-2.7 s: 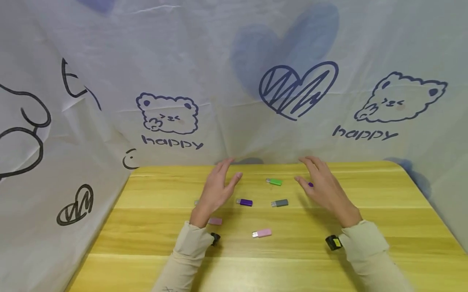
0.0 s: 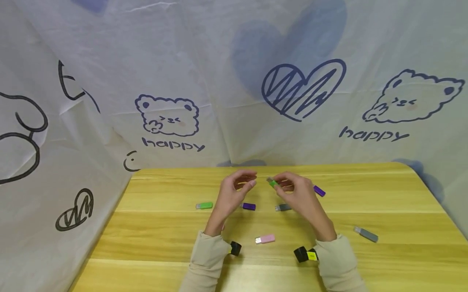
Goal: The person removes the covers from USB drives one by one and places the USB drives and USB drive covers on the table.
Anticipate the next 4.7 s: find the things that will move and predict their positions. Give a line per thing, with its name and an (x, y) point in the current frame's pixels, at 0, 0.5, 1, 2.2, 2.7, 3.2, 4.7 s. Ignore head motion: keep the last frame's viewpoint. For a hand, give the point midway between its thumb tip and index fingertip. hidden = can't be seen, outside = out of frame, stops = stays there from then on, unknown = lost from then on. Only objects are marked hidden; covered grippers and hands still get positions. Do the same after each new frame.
green USB drive: (273, 183) (264, 184) (261, 186) (264, 188) (269, 184) stops
clear USB cover: (269, 179) (260, 178) hidden hidden hidden (242, 178) hidden
left hand: (253, 176) (257, 177) (255, 177) (246, 172) (243, 173) (240, 174) (241, 180)
right hand: (270, 182) (262, 182) (259, 184) (262, 187) (266, 183) (271, 177) (280, 176)

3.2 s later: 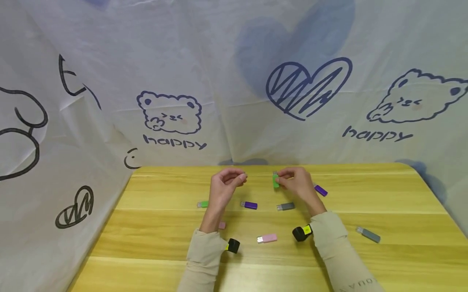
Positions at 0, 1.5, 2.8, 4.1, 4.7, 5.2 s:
clear USB cover: (245, 177) hidden hidden (263, 185) stops
left hand: (242, 173) (244, 179) (261, 180) (256, 177) (248, 176) (248, 178)
right hand: (273, 176) (282, 176) (324, 178) (323, 180) (316, 183) (310, 184)

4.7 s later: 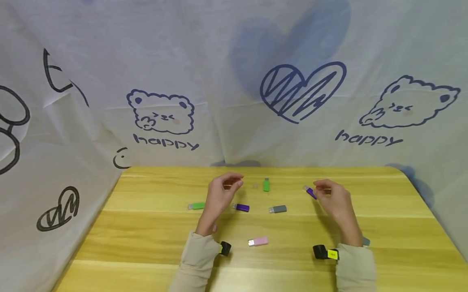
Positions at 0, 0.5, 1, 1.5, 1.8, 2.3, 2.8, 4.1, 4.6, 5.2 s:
purple USB drive: (311, 192) (310, 191) (310, 190) (316, 186) (311, 184) (280, 187) (264, 189) (257, 194) (265, 193) (286, 186)
clear USB cover: (306, 187) (306, 188) (305, 188) (311, 182) (304, 178) (276, 180) (261, 183) (252, 188) (243, 182) (247, 186)
left hand: (241, 178) (240, 180) (241, 180) (241, 180) (242, 179) (245, 179) (249, 181) (249, 183) (240, 179) (243, 182)
right hand: (308, 186) (303, 187) (304, 188) (306, 183) (302, 180) (277, 184) (261, 185) (254, 189) (262, 189) (283, 182)

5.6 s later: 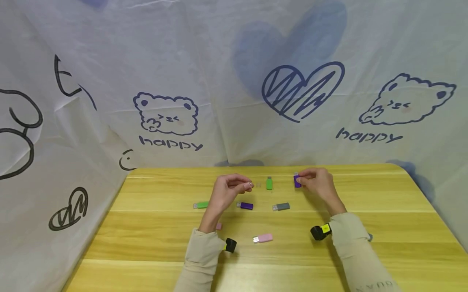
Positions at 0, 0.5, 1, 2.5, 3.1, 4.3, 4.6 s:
clear USB cover: (252, 185) (251, 185) (255, 186) hidden hidden (288, 186) (288, 186)
left hand: (248, 182) (247, 182) (251, 184) (284, 183) (282, 182) (264, 175) (249, 175)
right hand: (293, 176) (293, 179) (298, 176) (339, 183) (339, 183) (312, 182) (303, 181)

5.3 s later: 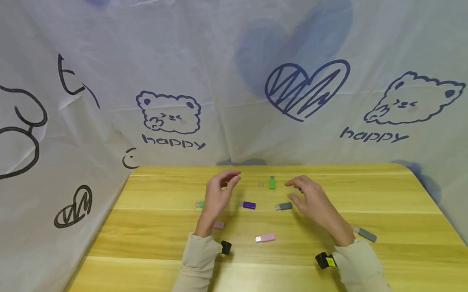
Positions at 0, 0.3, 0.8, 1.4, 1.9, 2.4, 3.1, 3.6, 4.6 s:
gray USB drive: (284, 206) (284, 206) (282, 205) (286, 197) (281, 186) (267, 186) (257, 191) (256, 192) (258, 195)
clear USB cover: (277, 207) (277, 207) (276, 206) (279, 195) (276, 182) (264, 182) (253, 185) (247, 183) (237, 180)
left hand: (238, 173) (238, 173) (236, 173) (238, 174) (241, 175) (243, 175) (249, 180) (249, 182) (235, 177)
right hand: (282, 189) (278, 200) (275, 203) (277, 195) (273, 184) (264, 183) (255, 186) (253, 187) (256, 190)

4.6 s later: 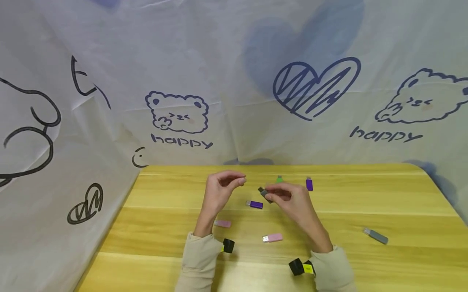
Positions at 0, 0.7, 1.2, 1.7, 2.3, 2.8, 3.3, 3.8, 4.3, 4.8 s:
gray USB drive: (265, 195) (264, 181) (257, 181) stops
right hand: (263, 190) (261, 177) (254, 175) (256, 176) (256, 175) (267, 181) (290, 181) (315, 178) (339, 178) (337, 178)

